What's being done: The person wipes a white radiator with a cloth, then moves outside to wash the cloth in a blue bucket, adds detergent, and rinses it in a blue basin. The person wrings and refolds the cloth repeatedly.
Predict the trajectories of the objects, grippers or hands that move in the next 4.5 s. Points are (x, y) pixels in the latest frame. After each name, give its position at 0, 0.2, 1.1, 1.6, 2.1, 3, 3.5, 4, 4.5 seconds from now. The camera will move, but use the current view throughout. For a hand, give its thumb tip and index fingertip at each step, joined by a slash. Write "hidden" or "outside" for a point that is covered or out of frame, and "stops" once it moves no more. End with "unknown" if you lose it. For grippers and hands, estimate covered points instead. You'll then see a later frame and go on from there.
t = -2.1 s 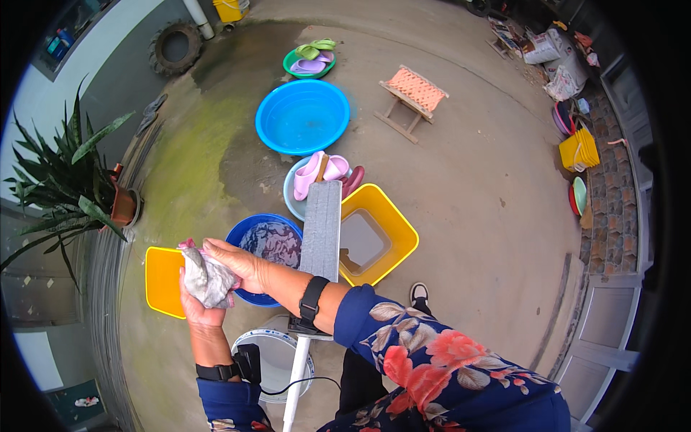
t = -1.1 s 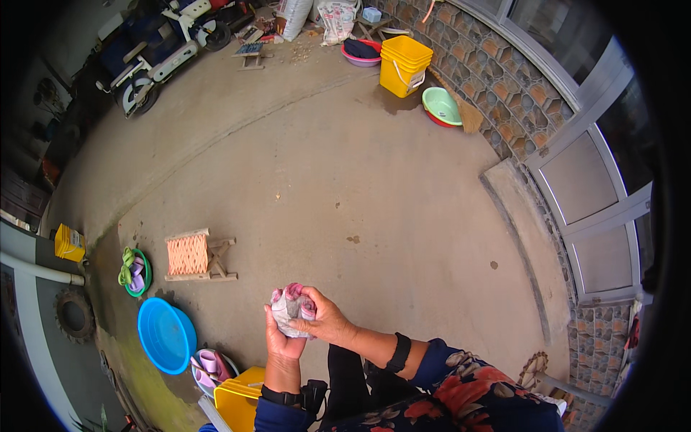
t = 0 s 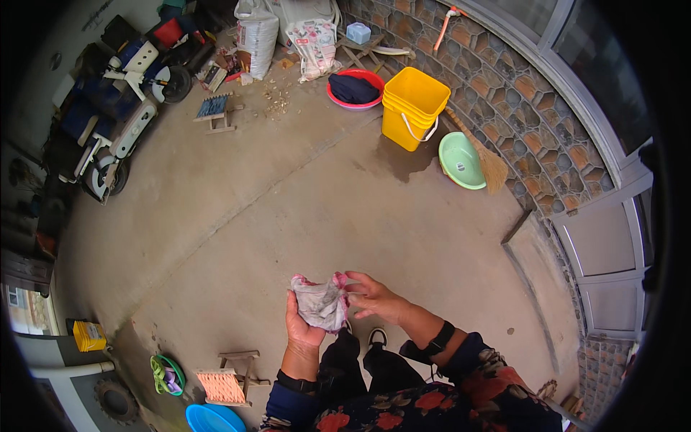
white cloth with pink trim: (322, 302) (306, 228) (318, 61) (319, 39) (321, 53) (314, 50) (311, 49) (314, 52) (320, 49)
left hand: (287, 290)/(303, 278) (288, 224)/(294, 211) (307, 56)/(315, 60) (314, 35)/(315, 41) (317, 50)/(319, 58) (312, 47)/(313, 53) (308, 45)/(309, 53) (312, 48)/(313, 56) (317, 46)/(319, 54)
right hand: (356, 298)/(350, 282) (316, 223)/(321, 212) (371, 48)/(370, 48) (364, 42)/(365, 43) (369, 43)/(376, 40) (375, 55)/(380, 53) (381, 62)/(383, 60) (390, 66)/(392, 65) (393, 68)/(394, 68)

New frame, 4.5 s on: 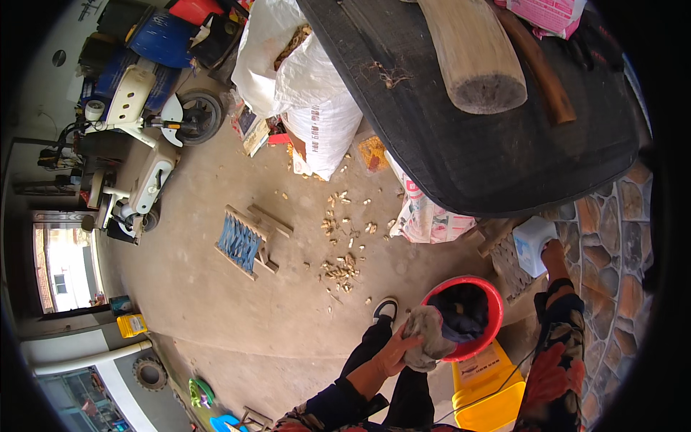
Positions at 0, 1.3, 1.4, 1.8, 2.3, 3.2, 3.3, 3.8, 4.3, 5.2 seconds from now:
white cloth with pink trim: (428, 337) (453, 292) (455, 293) (467, 296) (528, 309) outside outside outside outside outside
left hand: (424, 337)/(426, 316) (428, 276)/(445, 264) (437, 280)/(446, 263) (459, 284)/(464, 265) (503, 323)/(522, 314) outside outside outside outside outside
right hand: (542, 247)/(545, 243) (526, 235)/(528, 232) (532, 240)/(534, 238) (540, 249)/(539, 247) (515, 348)/(516, 340) outside outside outside outside outside

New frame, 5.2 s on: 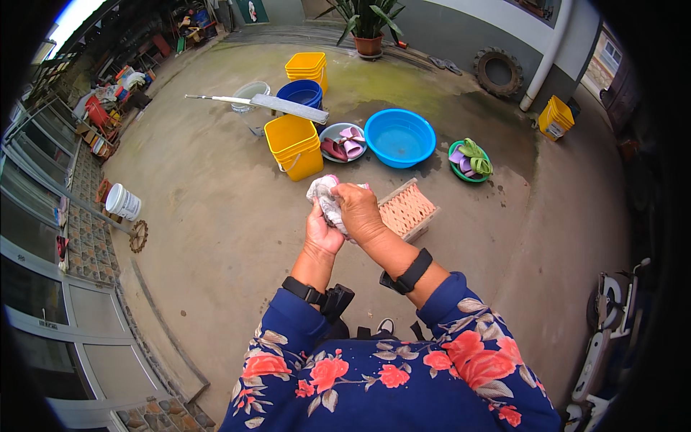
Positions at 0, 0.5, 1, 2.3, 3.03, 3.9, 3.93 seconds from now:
white cloth with pink trim: (329, 201) (322, 126) (322, 82) (359, 70) (360, 111) stops
left hand: (313, 194)/(333, 183) (300, 124)/(314, 113) (311, 79)/(321, 74) (351, 69)/(358, 69) (355, 109)/(358, 109) (347, 117)/(357, 112) (348, 117)/(358, 112)
right hand: (339, 200)/(333, 193) (340, 111)/(339, 108) (333, 76)/(330, 73) (367, 70)/(363, 67) (362, 108)/(363, 109) (361, 122)/(356, 116) (363, 122)/(358, 116)

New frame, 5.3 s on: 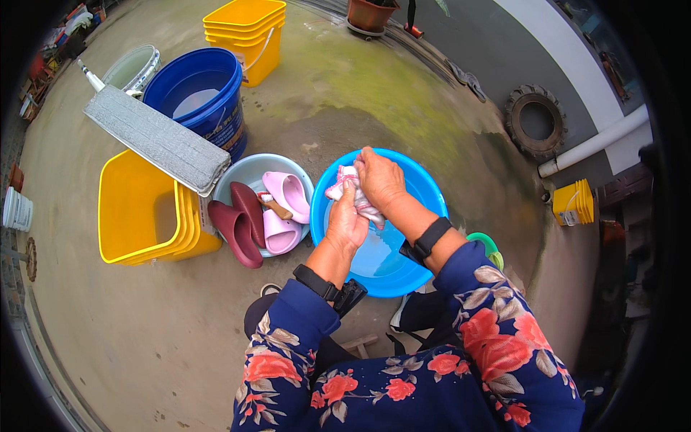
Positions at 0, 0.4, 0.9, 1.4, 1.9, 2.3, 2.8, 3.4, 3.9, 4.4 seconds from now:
white cloth with pink trim: (352, 192) (374, 187) (391, 190) (383, 194) (400, 182) (375, 191) (366, 187) (393, 188) (382, 194) (361, 196)
left hand: (342, 177)/(358, 172) (332, 171)/(352, 167) (368, 199)/(375, 172) (376, 200)/(385, 177) (357, 179)/(387, 166) (364, 181)/(382, 172) (358, 181)/(370, 172) (392, 197)/(388, 180) (365, 178)/(378, 172) (366, 181)/(376, 179)
right hand: (356, 165)/(365, 161) (409, 148)/(399, 156) (440, 164)/(441, 144) (396, 181)/(396, 174) (449, 148)/(439, 143) (393, 200)/(388, 193) (369, 187)/(377, 175) (425, 150)/(418, 143) (398, 181)/(404, 155) (369, 199)/(370, 184)

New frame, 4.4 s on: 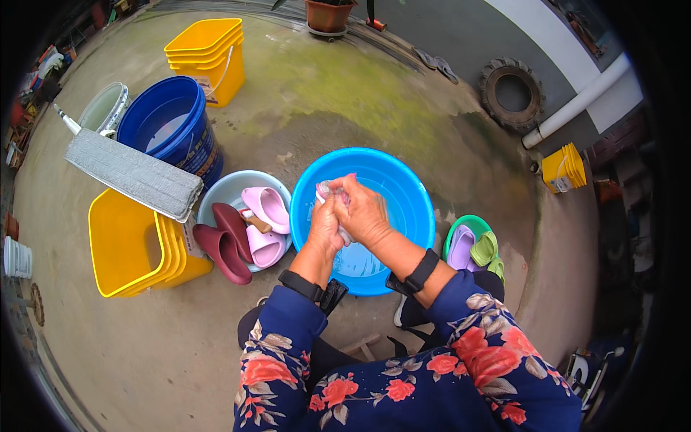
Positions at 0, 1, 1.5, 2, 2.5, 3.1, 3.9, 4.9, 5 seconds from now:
white cloth with pink trim: (330, 199) (334, 202) (358, 209) (359, 200) (354, 202) (350, 224) (360, 211) (352, 228) (356, 201)
left hand: (334, 183)/(344, 180) (342, 188)/(353, 183) (342, 188)/(356, 187) (329, 189)/(359, 182) (334, 184)/(355, 176) (343, 195)/(359, 198) (342, 190)/(356, 187) (350, 202)/(362, 205) (352, 201)/(361, 202)
right hand: (338, 201)/(336, 186) (334, 193)/(339, 178) (366, 162)/(368, 155) (384, 171)/(380, 161) (385, 184)/(378, 185) (346, 193)/(353, 189) (381, 174)/(380, 168) (349, 208)/(350, 198) (347, 210)/(347, 199)

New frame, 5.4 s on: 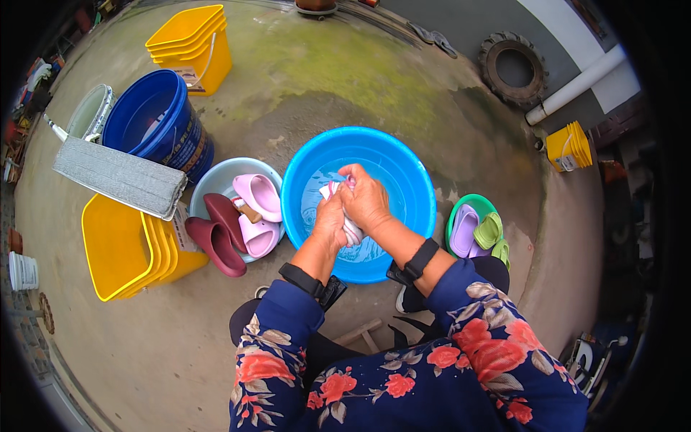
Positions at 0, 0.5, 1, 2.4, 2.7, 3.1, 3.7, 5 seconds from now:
white cloth with pink trim: (343, 214) (356, 182) (344, 211) (346, 196) (351, 200) (358, 189) (350, 198) (197, 177)
left hand: (344, 184)/(351, 183) (341, 184)/(338, 163) (344, 186)/(355, 187) (339, 195)/(344, 173) (348, 205)/(364, 181) (338, 186)/(343, 181) (331, 181)/(346, 180) (127, 223)/(197, 187)
right hand: (343, 187)/(347, 174) (406, 156)/(405, 137) (338, 180)/(342, 168) (374, 160)/(373, 150) (378, 166)/(352, 173) (395, 154)/(378, 152) (381, 180)/(366, 172) (220, 153)/(218, 131)

